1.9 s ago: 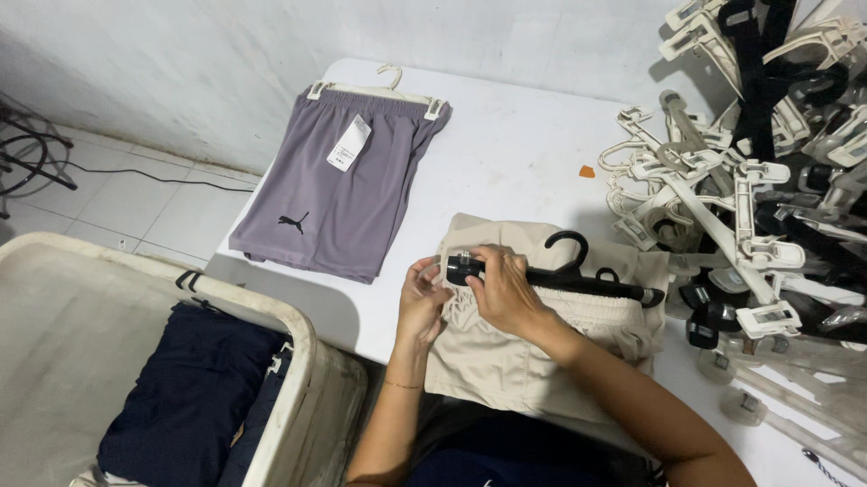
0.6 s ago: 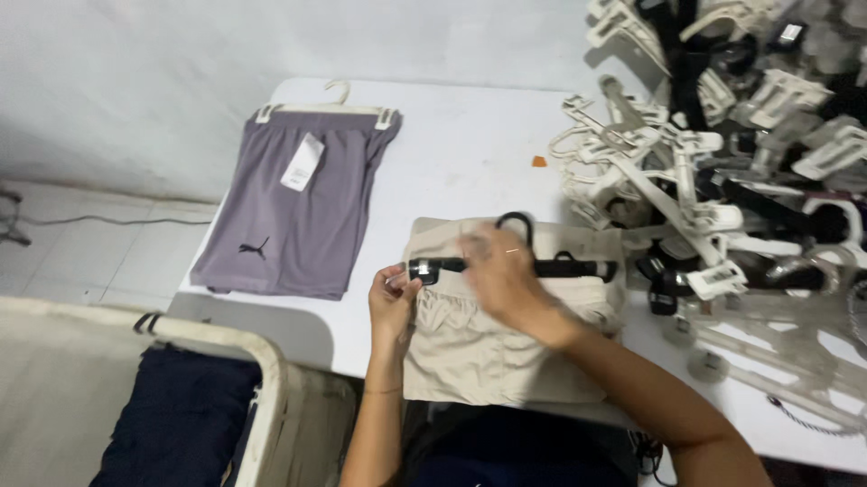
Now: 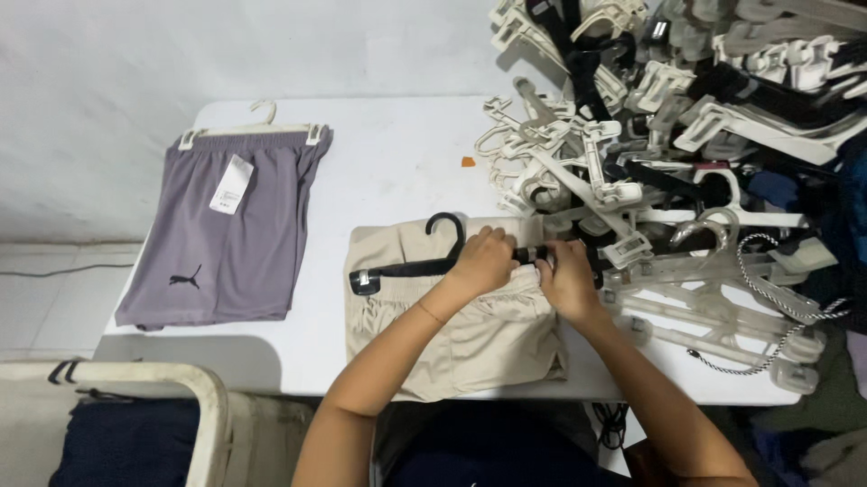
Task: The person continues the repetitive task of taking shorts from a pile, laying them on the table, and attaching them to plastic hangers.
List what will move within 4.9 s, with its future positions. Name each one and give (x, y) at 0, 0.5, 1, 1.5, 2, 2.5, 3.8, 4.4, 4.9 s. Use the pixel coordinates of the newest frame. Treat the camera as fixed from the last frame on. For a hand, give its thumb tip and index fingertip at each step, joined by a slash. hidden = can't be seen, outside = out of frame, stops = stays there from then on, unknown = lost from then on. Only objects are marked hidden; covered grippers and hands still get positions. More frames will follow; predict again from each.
left hand: (515, 264)/(511, 243) (519, 264)/(518, 237) (514, 228)/(514, 219) (519, 230)/(523, 228) (526, 262)/(516, 236) (522, 252)/(524, 235) (541, 275)/(537, 261) (481, 317)/(457, 278) (429, 304)/(423, 277)
right hand: (540, 261)/(548, 244) (536, 242)/(543, 238) (521, 268)/(536, 275) (531, 251)/(539, 249) (545, 239)/(553, 238) (546, 247)/(551, 243) (542, 255)/(544, 261) (526, 263)/(542, 256) (496, 297)/(490, 270)

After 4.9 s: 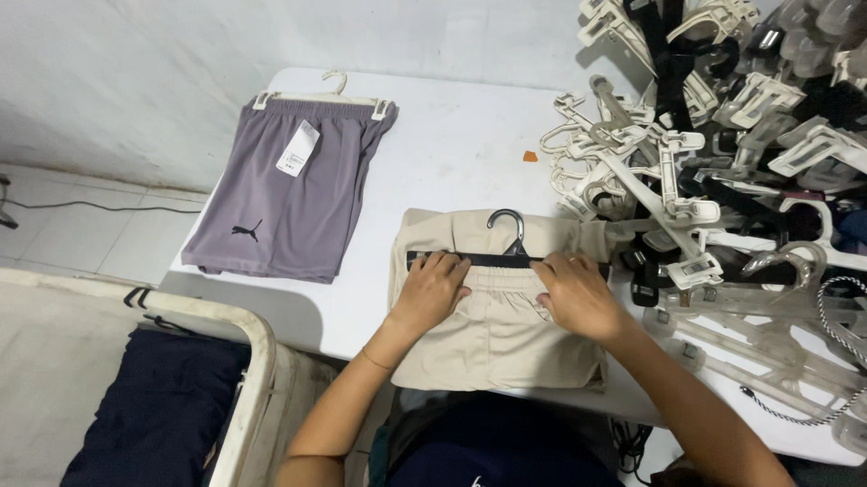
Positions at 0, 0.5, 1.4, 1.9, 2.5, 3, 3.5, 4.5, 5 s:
black plastic clip hanger: (509, 260) (510, 268) (503, 274) (513, 276) (514, 271) (511, 262) (472, 124) (335, 22) (322, 68)
beige elastic-waist pants: (499, 315) (500, 319) (494, 324) (500, 323) (499, 320) (497, 318) (486, 257) (294, 184) (287, 201)
left hand: (470, 291)/(468, 264) (466, 298)/(462, 287) (463, 300)/(463, 284) (463, 307)/(459, 291) (463, 290)/(456, 278) (455, 263)/(462, 252) (515, 383)/(515, 334) (238, 259)/(246, 266) (213, 297)/(222, 293)
right hand: (538, 295)/(536, 267) (535, 296)/(538, 283) (506, 303)/(510, 289) (546, 301)/(559, 292) (545, 297)/(563, 285) (562, 282)/(565, 266) (550, 163)/(553, 147) (394, 58)/(401, 52) (364, 81)/(369, 74)

